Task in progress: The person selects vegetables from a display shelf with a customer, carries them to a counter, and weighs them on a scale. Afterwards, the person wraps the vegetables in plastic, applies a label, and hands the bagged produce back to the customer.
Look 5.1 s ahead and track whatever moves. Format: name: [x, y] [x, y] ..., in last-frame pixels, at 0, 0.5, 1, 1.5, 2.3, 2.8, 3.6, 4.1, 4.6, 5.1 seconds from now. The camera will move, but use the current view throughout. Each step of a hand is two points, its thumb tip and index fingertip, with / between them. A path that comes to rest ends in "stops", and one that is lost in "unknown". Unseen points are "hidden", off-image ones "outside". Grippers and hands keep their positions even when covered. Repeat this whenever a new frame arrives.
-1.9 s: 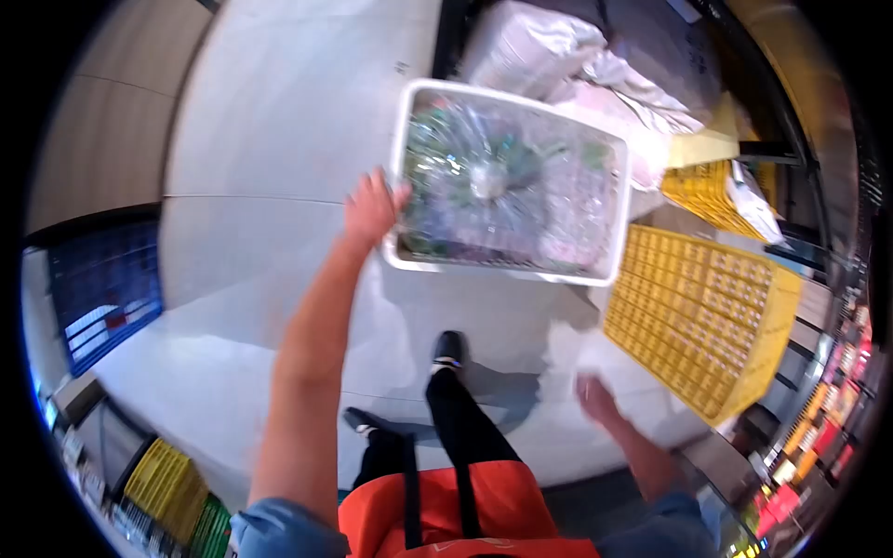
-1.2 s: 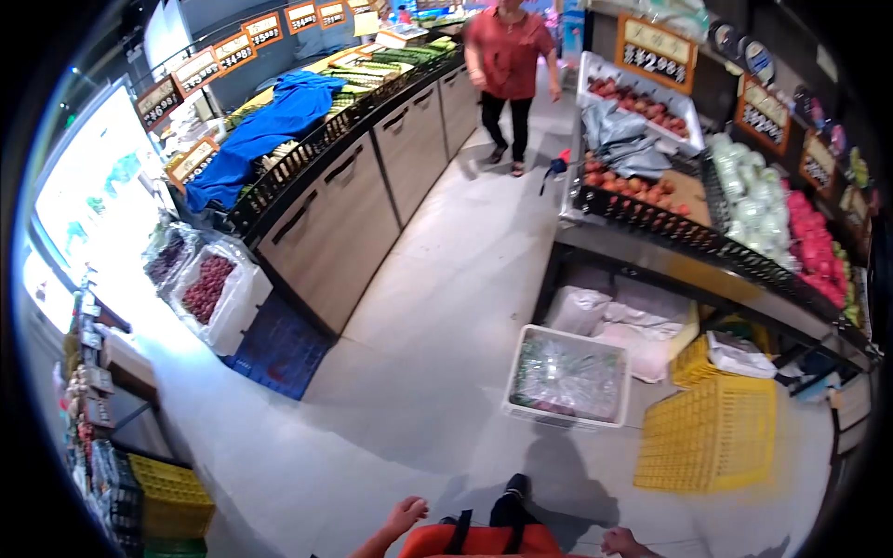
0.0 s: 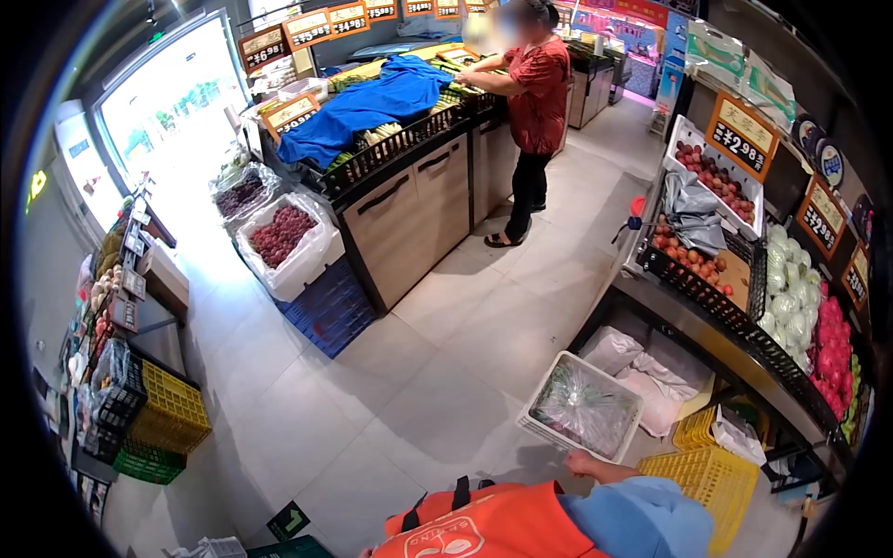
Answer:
blue cloth: [363, 106] [363, 106] [363, 106] [363, 106] [363, 106] [382, 106] [385, 89] [394, 78] stops
blue plastic bag: hidden hidden hidden hidden hidden [398, 60] [398, 60] [416, 66] [408, 61] [406, 64]
left hand: [382, 524]/[385, 527] [369, 485]/[372, 489] [325, 399]/[326, 403] [363, 291]/[360, 296] [406, 72]/[405, 72] [429, 72]/[420, 66] [386, 64]/[383, 64] [423, 75]/[423, 71] [392, 52]/[393, 52] [394, 62]/[389, 59]
right hand: [561, 464]/[566, 471] [509, 440]/[513, 444] [511, 419]/[516, 421] [500, 326]/[505, 333] [424, 37]/[424, 41] [434, 71]/[441, 77] [376, 49]/[373, 52] [426, 62]/[427, 64] [420, 64]/[425, 63] [416, 42]/[414, 43]

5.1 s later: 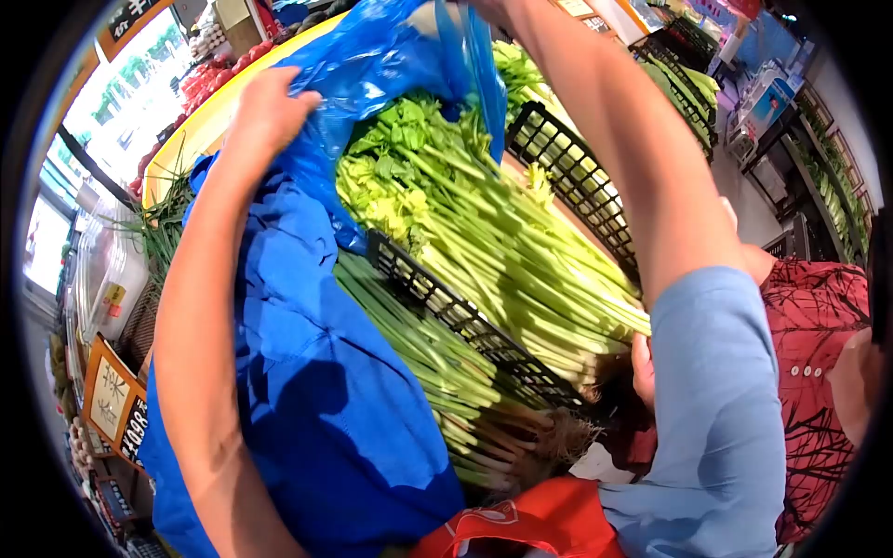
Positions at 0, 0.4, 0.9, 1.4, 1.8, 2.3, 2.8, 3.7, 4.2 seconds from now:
blue plastic bag: [384, 77] [383, 38] [397, 61] stops
left hand: [315, 96]/[294, 74] [300, 67]/[291, 52] [314, 109]/[279, 81] [291, 105]/[269, 80] [297, 102]/[268, 76] [233, 183]/[207, 138] unknown
right hand: outside [370, 62]/[368, 30] [346, 474]/[330, 414] outside outside outside outside outside [562, 545]/[560, 536]

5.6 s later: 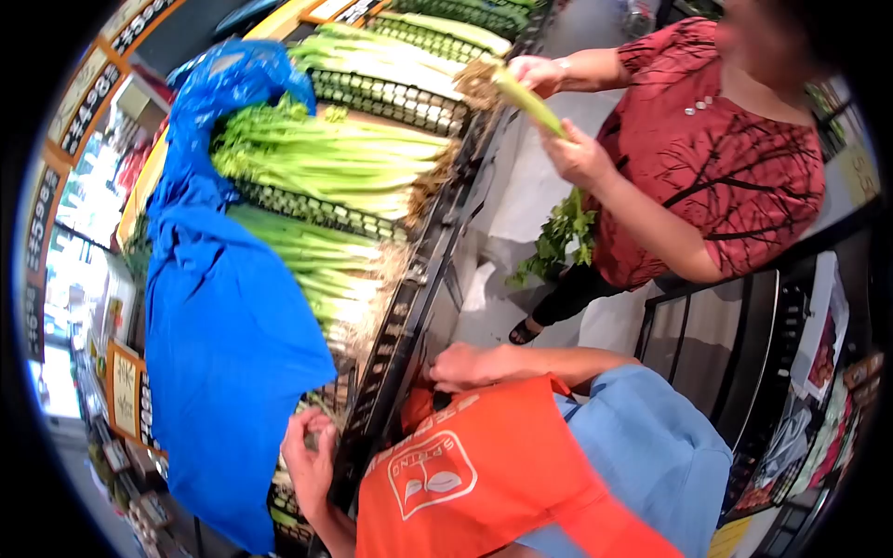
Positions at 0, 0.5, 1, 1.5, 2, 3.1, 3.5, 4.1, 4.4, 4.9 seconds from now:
blue cloth: [223, 342] [223, 342] [223, 342] [223, 342] [223, 342] [218, 348] [212, 361] [215, 374] [219, 377] [225, 386]
left hand: [330, 425]/[319, 414] [343, 398]/[331, 392] [345, 393]/[338, 391] [347, 382]/[342, 380] [329, 375]/[316, 366] [273, 259]/[270, 223] [237, 279]/[230, 262] [225, 256]/[203, 243] [242, 274]/[234, 237] [242, 267]/[241, 260]
right hand: [441, 388]/[439, 379] [426, 373]/[424, 367] [422, 359]/[422, 356] [429, 297]/[416, 293] [452, 270]/[444, 268] [291, 162]/[293, 156] [300, 180]/[303, 173] [387, 348]/[385, 338] [466, 427]/[464, 419] [471, 433]/[467, 423]

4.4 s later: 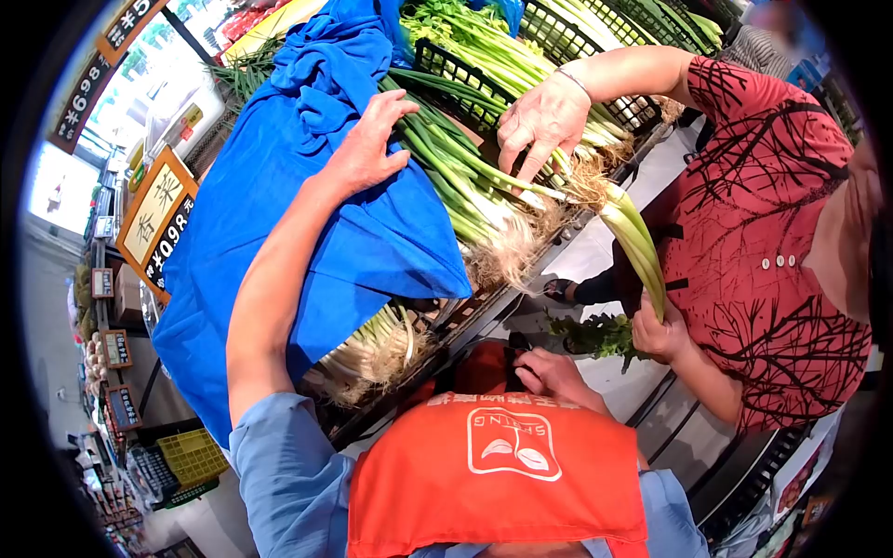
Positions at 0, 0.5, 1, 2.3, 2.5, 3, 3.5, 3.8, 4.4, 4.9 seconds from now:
blue cloth: [296, 230] [295, 241] [301, 232] [296, 214] [302, 219] [307, 219] [314, 189] [306, 193] [308, 205] [294, 207]
leafy celery bunch: [646, 272] [646, 272] [646, 272] [646, 272] [646, 272] [646, 272] [646, 272] [646, 272] [592, 214] [524, 319]
green onion bunch: hidden hidden outside outside outside outside outside outside [643, 182] [509, 270]
left hand: [400, 144]/[414, 108] [402, 138]/[401, 131] [415, 168]/[426, 146] [392, 104]/[390, 96] [373, 89]/[367, 76] [351, 91]/[312, 70] [343, 95]/[315, 73] [348, 97]/[323, 78] [356, 98]/[342, 96] [359, 83]/[350, 84]
right hand: [521, 374]/[521, 366] [517, 382]/[516, 372] [537, 337]/[535, 327] [504, 342]/[500, 334] [507, 332]/[503, 324] [512, 336]/[511, 330] [515, 337]/[514, 333] [549, 331]/[550, 322] [631, 248]/[669, 201] [561, 309]/[558, 288]

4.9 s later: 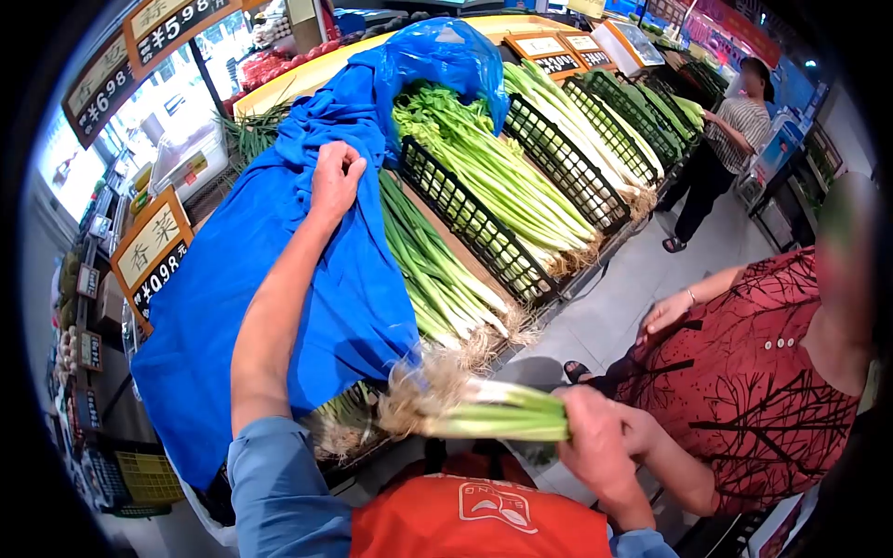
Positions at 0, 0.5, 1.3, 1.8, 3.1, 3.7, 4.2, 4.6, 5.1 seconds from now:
blue cloth: [279, 279] [330, 246] [373, 206] [339, 217] [401, 133] [405, 125] [413, 133] [329, 215] [329, 215]
blue plastic bag: [440, 59] [440, 59] [451, 95] [471, 112] stops
leafy celery bunch: [509, 423] [505, 419] [501, 412] [507, 418] [555, 410] [545, 411] [542, 408] [486, 394] [508, 385]
green onion bunch: [516, 399] [553, 397] [561, 369] [538, 351] hidden hidden hidden [537, 354] [556, 356]
left hand: [362, 161]/[353, 160] [425, 170]/[416, 170] [460, 161]/[457, 155] [437, 87]/[424, 82] [478, 61]/[476, 62] [491, 118]/[491, 111] [500, 116]/[503, 101] [557, 180]/[575, 148] [521, 353]/[539, 308]
right hand: [558, 425]/[558, 405] [544, 441]/[554, 427] [551, 421]/[557, 405] [542, 413]/[543, 394] [537, 377]/[536, 367] [532, 385]/[530, 376] [530, 387]/[529, 379] [530, 391]/[527, 383] [547, 398]/[551, 386]

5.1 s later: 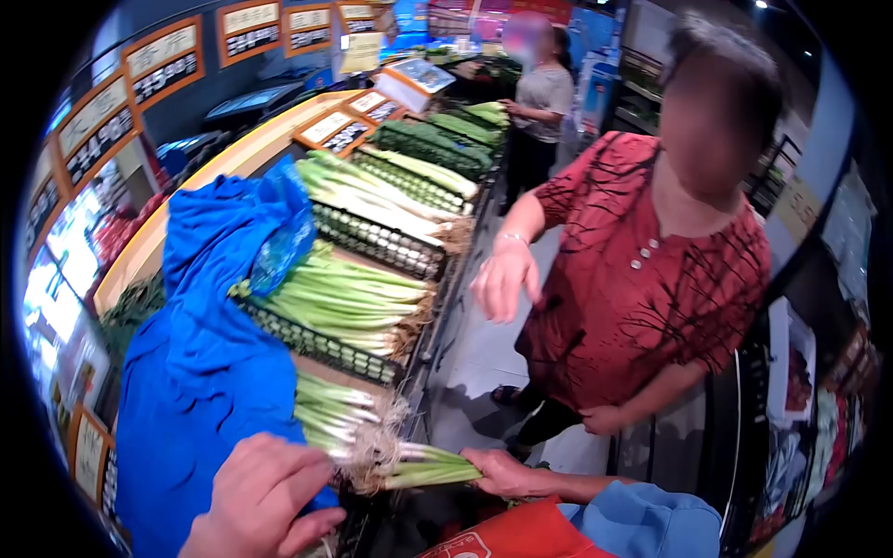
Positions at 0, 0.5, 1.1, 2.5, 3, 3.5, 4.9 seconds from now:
leafy celery bunch: [433, 474] outside hidden hidden hidden hidden hidden
green onion bunch: [433, 455] outside hidden hidden hidden hidden hidden
left hand: [347, 514]/[329, 475] outside unknown
right hand: [465, 479]/[462, 466] outside unknown

